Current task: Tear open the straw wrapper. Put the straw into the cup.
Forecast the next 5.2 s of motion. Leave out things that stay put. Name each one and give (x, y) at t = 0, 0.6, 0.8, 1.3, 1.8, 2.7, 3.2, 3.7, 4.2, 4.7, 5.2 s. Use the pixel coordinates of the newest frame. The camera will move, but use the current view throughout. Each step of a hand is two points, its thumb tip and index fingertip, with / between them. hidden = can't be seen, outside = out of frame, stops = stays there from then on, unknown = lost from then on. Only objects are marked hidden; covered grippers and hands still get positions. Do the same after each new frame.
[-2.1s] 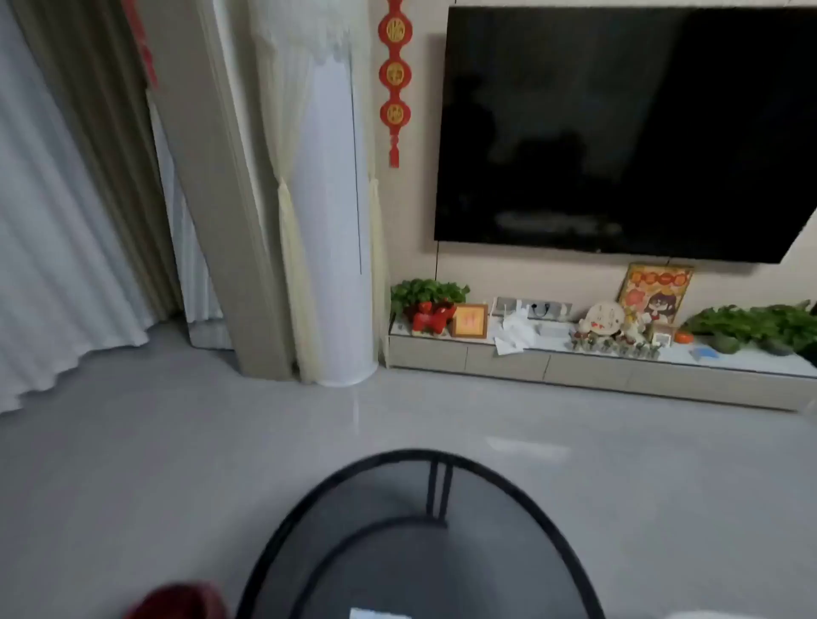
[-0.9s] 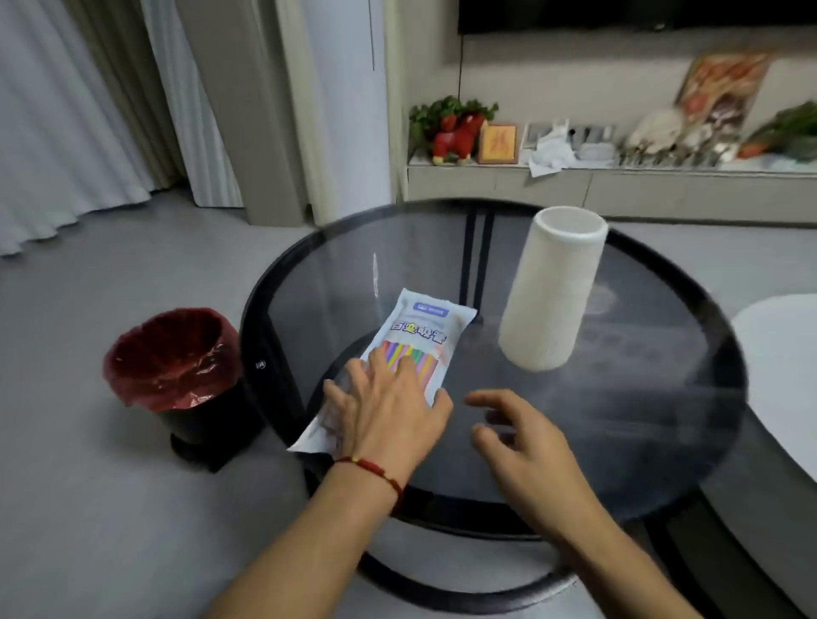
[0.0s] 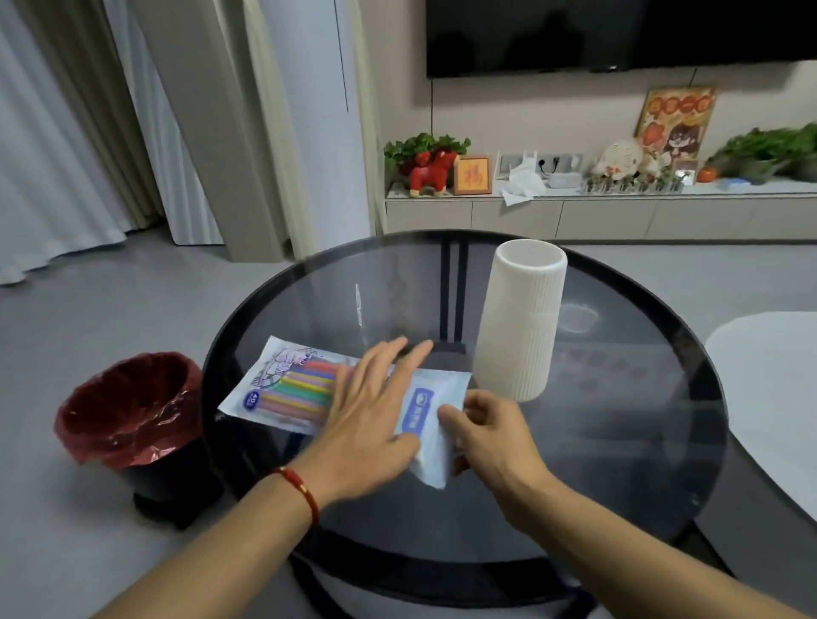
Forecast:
light blue plastic straw packet: (334, 401) (322, 387) (324, 387) (324, 384) (324, 378) (327, 392) (332, 401) (313, 410) (302, 414) (290, 421) (276, 433)
bunch of purple, pink and yellow straws: hidden hidden hidden hidden hidden hidden hidden hidden (436, 407) (444, 398) (510, 374)
left hand: (413, 433)/(421, 341) (424, 407)/(409, 376) (420, 400)/(408, 388) (407, 395)/(402, 396) (414, 405)/(399, 389) (410, 412)/(413, 401) (432, 464)/(434, 358) (425, 454)/(418, 366) (408, 447)/(407, 378) (425, 460)/(420, 376) (430, 420)/(421, 412)
right hand: (446, 410)/(434, 411) (425, 389)/(405, 383) (423, 384)/(406, 386) (416, 389)/(403, 381) (417, 395)/(398, 399) (427, 427)/(437, 431) (441, 435)/(459, 442) (409, 409)/(408, 403) (434, 400)/(439, 392) (486, 395)/(495, 390) (576, 335)/(567, 330)

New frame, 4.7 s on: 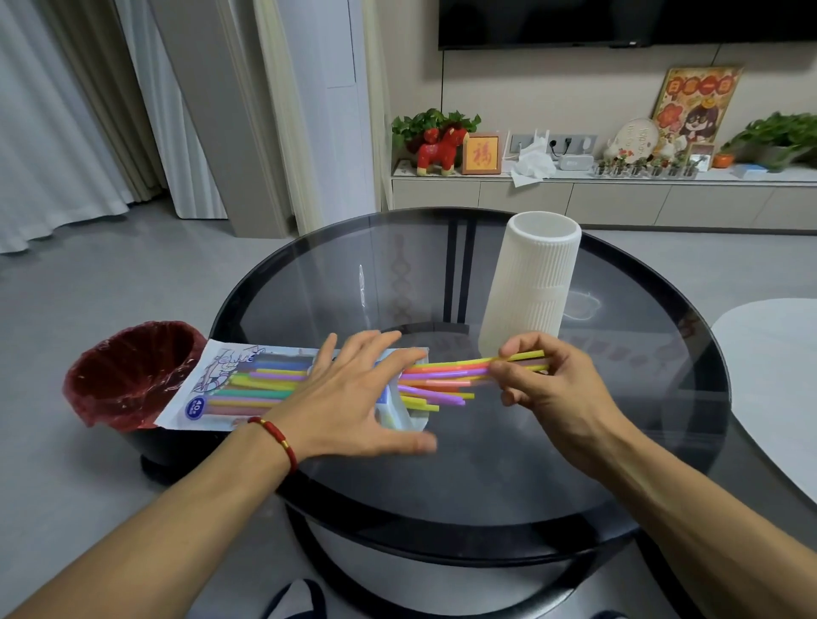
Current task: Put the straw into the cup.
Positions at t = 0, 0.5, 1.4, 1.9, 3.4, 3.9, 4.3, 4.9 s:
light blue plastic straw packet: (296, 387) (282, 399) (282, 400) (281, 403) (283, 405) (278, 404) (278, 405) (274, 382)
bunch of purple, pink and yellow straws: (449, 369) (516, 345) (623, 273) (586, 296) (642, 158) (565, 212) stops
bunch of red, yellow and purple straws: hidden (460, 430) (460, 430) (460, 430) (460, 430) (460, 430) (460, 430) (463, 400)
left hand: (429, 427)/(426, 347) (435, 390)/(425, 383) (442, 406)/(426, 403) (444, 407)/(430, 404) (438, 383)/(438, 368) (455, 440)/(448, 371) (441, 465)/(438, 357) (412, 432)/(431, 376)
right hand: (491, 367)/(500, 362) (585, 308)/(576, 304) (572, 282)/(565, 318) (547, 296)/(555, 324) (561, 187)/(563, 204) (661, 206)/(667, 190) (479, 449)/(495, 389) (487, 404)/(506, 401)

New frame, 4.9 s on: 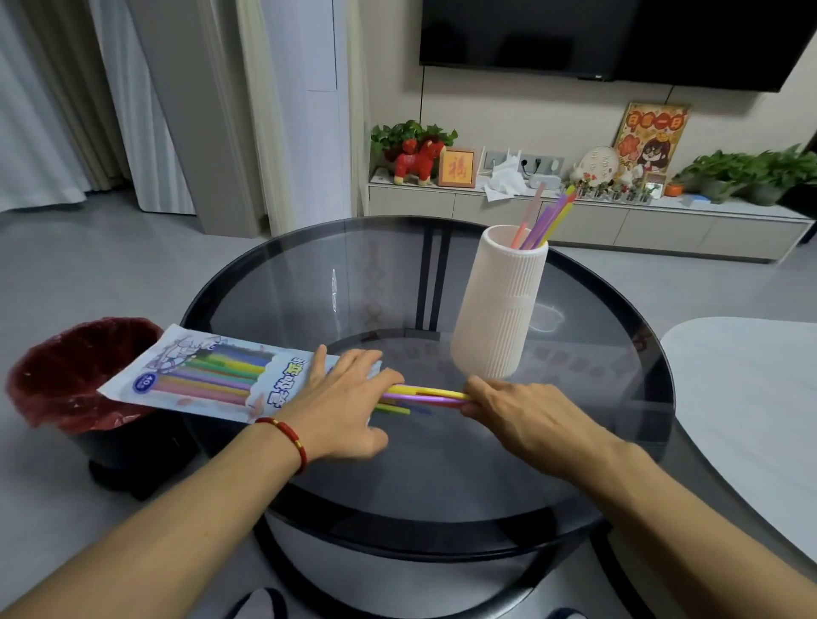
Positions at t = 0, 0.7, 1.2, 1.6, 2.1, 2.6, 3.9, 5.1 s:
light blue plastic straw packet: (248, 380) (248, 385) (236, 402) stops
bunch of red, yellow and purple straws: (440, 397) (511, 367) (560, 347) (635, 285) (539, 291) (539, 300) (558, 325) (529, 223)
left hand: (386, 432)/(405, 378) (431, 375)/(413, 381) (436, 403)/(423, 397) (461, 408)/(458, 379) (509, 407)/(493, 382) (521, 407)/(500, 371) (546, 401)/(535, 392) (418, 371)/(423, 325)
right hand: (459, 405)/(476, 402) (443, 395)/(466, 442) (517, 342)/(502, 361) (572, 288)/(563, 310) (509, 308)/(515, 336) (500, 326)/(506, 350) (519, 308)/(520, 345) (565, 142)/(604, 121)

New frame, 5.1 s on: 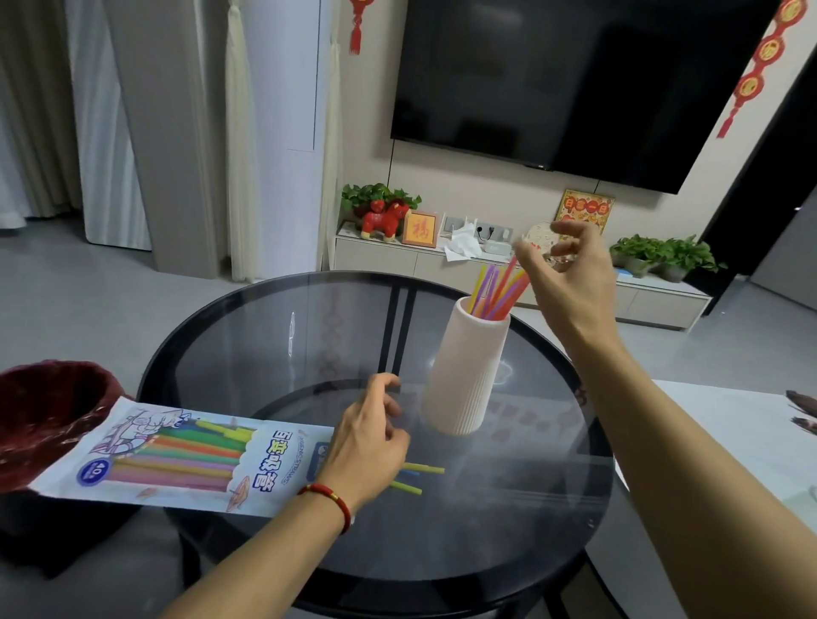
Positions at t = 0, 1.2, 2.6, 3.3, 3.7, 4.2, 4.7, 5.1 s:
light blue plastic straw packet: (204, 459) (223, 457) (218, 459) (226, 461) (224, 458) (232, 471) stops
bunch of yellow, green and blue straws: (411, 476) (396, 458) (432, 460) (509, 402) (497, 388) (565, 375) (581, 250) (485, 285)
left hand: (395, 427)/(401, 384) (367, 517)/(381, 411) (380, 466)/(371, 460) (391, 476)/(384, 468) (391, 478)/(393, 464) (401, 450)/(405, 444) (388, 438)/(395, 423) (385, 435)/(391, 418)
right hand: (525, 240)/(553, 226) (401, 463)/(406, 460) (458, 466)/(466, 473) (481, 387)/(466, 416) (474, 394)/(485, 422) (512, 369)/(497, 390) (528, 268)/(515, 289) (506, 238)/(528, 227)

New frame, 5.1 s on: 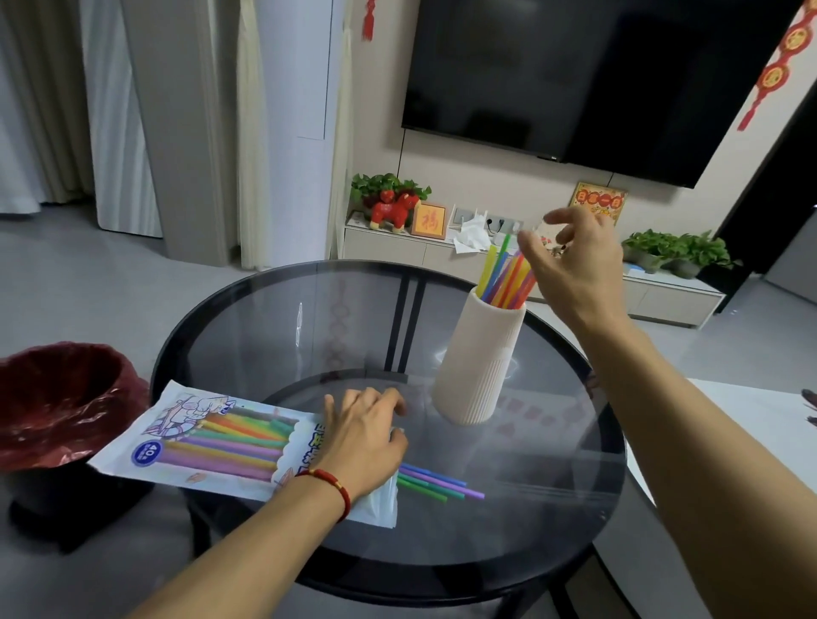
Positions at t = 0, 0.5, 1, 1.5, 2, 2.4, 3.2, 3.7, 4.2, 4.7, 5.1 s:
light blue plastic straw packet: (248, 449) (256, 447) (261, 446) (242, 448) (224, 455) stops
bunch of blue, green and purple straws: (431, 482) (431, 482) (424, 478) (430, 452) (488, 453) (537, 385) (556, 369) (506, 391) (507, 387) (509, 380) (619, 331)
left hand: (398, 422)/(403, 406) (387, 500)/(382, 410) (382, 526)/(401, 413) (366, 496)/(381, 403) (437, 456)/(423, 449) (451, 416)/(442, 427) (452, 447)/(453, 417) (457, 465)/(464, 458) (469, 461)/(469, 468) (422, 442)/(443, 413) (409, 417)/(431, 402)
right hand: (525, 225)/(548, 215) (498, 332)/(496, 316) (399, 488)/(416, 465) (445, 455)/(455, 456) (514, 459)/(517, 454) (584, 395)/(588, 413) (508, 368)/(501, 384) (453, 414)/(457, 430) (446, 429)/(455, 438) (471, 404)/(478, 402) (553, 329)/(545, 331)

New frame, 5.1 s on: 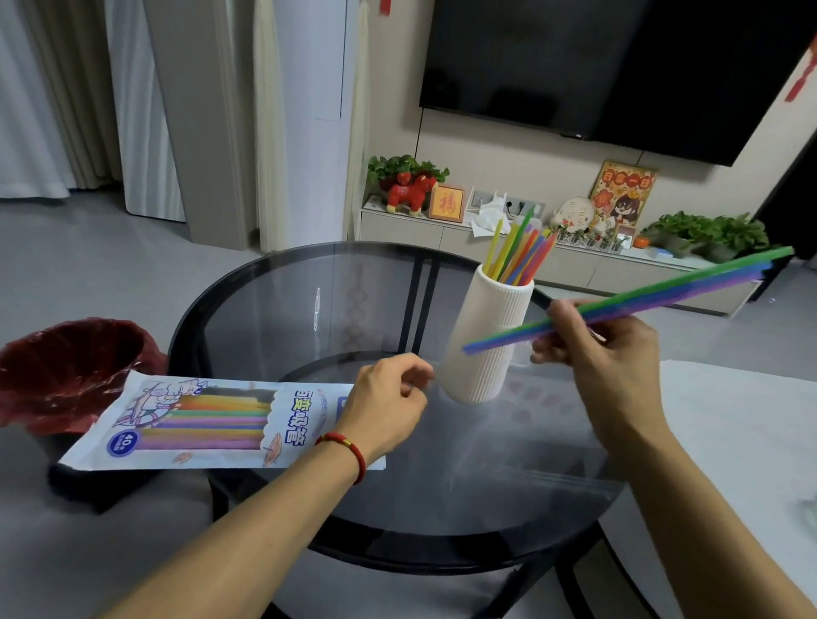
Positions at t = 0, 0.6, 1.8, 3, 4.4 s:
light blue plastic straw packet: (232, 422) (232, 422) (273, 393) (250, 404) (260, 406)
bunch of blue, green and purple straws: (625, 305) (558, 235) (526, 259) (526, 259) hidden
bunch of yellow, teal and red straws: hidden hidden hidden (444, 395) (570, 366)
left hand: (411, 392)/(434, 377) (404, 381)/(427, 367) (365, 450)/(408, 375) (325, 450)/(379, 361) (426, 416)/(445, 382)
right hand: (558, 303)/(551, 307) (517, 228)/(521, 239) (431, 407)/(421, 429) (499, 391)/(490, 386) (532, 365)/(527, 394)

